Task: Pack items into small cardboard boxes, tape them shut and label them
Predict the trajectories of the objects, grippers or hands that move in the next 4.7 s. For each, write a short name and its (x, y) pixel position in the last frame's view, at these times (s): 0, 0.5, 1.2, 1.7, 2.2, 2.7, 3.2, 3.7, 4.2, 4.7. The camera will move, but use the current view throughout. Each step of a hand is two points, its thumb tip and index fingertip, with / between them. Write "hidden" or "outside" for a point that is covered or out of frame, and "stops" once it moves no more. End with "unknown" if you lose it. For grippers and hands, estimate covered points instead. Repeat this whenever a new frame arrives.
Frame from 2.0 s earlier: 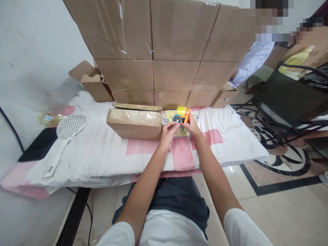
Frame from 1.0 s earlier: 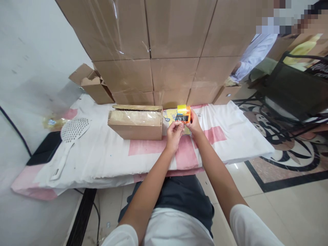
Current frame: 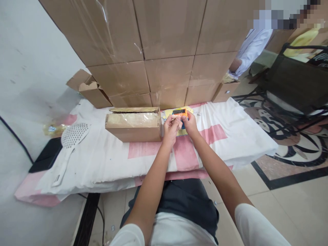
orange and blue tape dispenser with yellow roll: (180, 114) (199, 107) (203, 112) (197, 115) (199, 114) stops
small cardboard box with glossy taped flaps: (134, 125) (134, 125) (134, 125) (134, 125) (134, 125) (140, 125) (139, 127) (139, 126) (141, 127) (142, 126)
strip of clear tape: hidden hidden (177, 129) (166, 127) (153, 125) (107, 110) (114, 113) (113, 116) (114, 119) (120, 118)
left hand: (179, 116)/(178, 120) (187, 125)/(186, 127) (185, 126)/(179, 120) (176, 127)/(172, 116) (161, 132)/(155, 107) (107, 117)/(101, 107) (112, 118)/(115, 112) (110, 118)/(115, 114) (107, 124)/(113, 117) (111, 125)/(119, 123)
right hand: (180, 115)/(179, 115) (194, 105)/(201, 107) (190, 110)/(205, 108) (188, 122)/(188, 120) (145, 125)/(154, 126) (102, 98)/(115, 105) (107, 105)/(112, 108) (111, 110)/(115, 113) (116, 112)/(118, 114) (117, 108)/(123, 106)

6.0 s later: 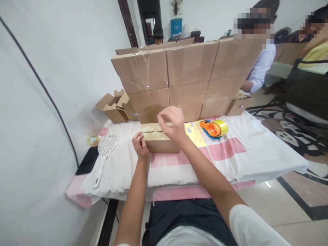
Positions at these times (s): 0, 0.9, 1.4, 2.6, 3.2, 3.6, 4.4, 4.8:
small cardboard box with glossy taped flaps: (159, 139) (163, 132) (163, 130) (165, 133) (167, 133) (181, 130) stops
small blue and white sticker: hidden (182, 131) (185, 131) (187, 126) (188, 126) (194, 129) (196, 133) (191, 128)
left hand: (143, 140)/(144, 135) (143, 139)/(141, 133) (144, 138)/(142, 133) (142, 139)/(141, 134) (142, 139)/(140, 134) (157, 143)/(153, 142) (195, 134)/(193, 138) (181, 132)/(178, 127)
right hand: (160, 116)/(159, 119) (184, 130)/(183, 132) (186, 131)/(185, 135) (191, 128)/(186, 127) (193, 129)/(187, 128) (196, 131)/(194, 128) (200, 136)/(198, 133) (193, 128)/(191, 130)

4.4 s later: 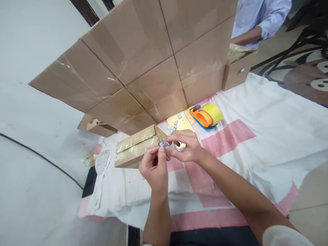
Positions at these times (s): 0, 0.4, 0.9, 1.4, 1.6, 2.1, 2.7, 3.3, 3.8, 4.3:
small blue and white sticker: (163, 144) (166, 132) (165, 141) (164, 141) (165, 141) (163, 141) (163, 141) (162, 141) (163, 142) hidden
left hand: (161, 147)/(163, 150) (147, 146)/(146, 138) (144, 141)/(146, 134) (144, 141)/(146, 135) (144, 141)/(146, 134) stops
right hand: (166, 149)/(165, 145) (169, 131)/(167, 134) (167, 139)/(164, 141) (166, 140)/(164, 142) (166, 141)/(165, 142) (163, 142)/(161, 141) (164, 145)/(164, 146) (166, 142)/(162, 142) (166, 141)/(161, 140) (159, 151)/(158, 130)

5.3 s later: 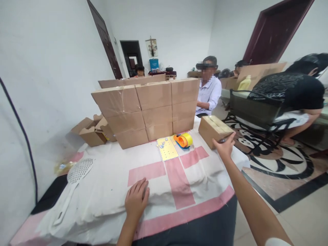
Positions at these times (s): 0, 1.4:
small cardboard box with glossy taped flaps: (215, 131) (203, 120)
small brown cardboard box: (91, 133) (75, 136)
left hand: (147, 188)/(148, 182) (88, 141)/(86, 144)
right hand: (213, 140)/(236, 133) (205, 135)/(211, 130)

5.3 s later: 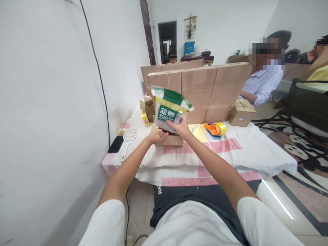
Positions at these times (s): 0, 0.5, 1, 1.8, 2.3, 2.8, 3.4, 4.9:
small brown cardboard box: (171, 139) (167, 137) (170, 136) (170, 136) (170, 137) (169, 135) (171, 135) (173, 128)
green and white plastic packet: (170, 109) (159, 119) (161, 130) (161, 132) (164, 131) (164, 131) hidden hidden
left hand: (167, 134)/(163, 138) (153, 130)/(153, 133) (152, 130)/(151, 128) (156, 131)/(155, 123) (166, 144)/(164, 132) (162, 134)/(161, 127) (174, 133)/(174, 130) (205, 135)/(207, 131)
right hand: (167, 122)/(173, 115) (166, 126)/(165, 113) (171, 136)/(167, 131) (169, 131)/(166, 132) (178, 130)/(176, 125) (185, 119)/(186, 115) (184, 132)/(182, 128) (222, 123)/(220, 124)

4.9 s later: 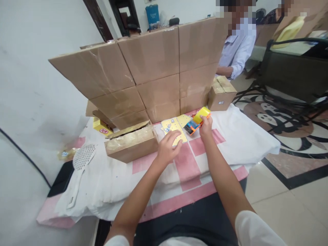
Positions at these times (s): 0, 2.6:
orange and blue tape dispenser with yellow roll: (197, 121) (186, 128)
left hand: (180, 140)/(182, 133) (186, 137)/(188, 142)

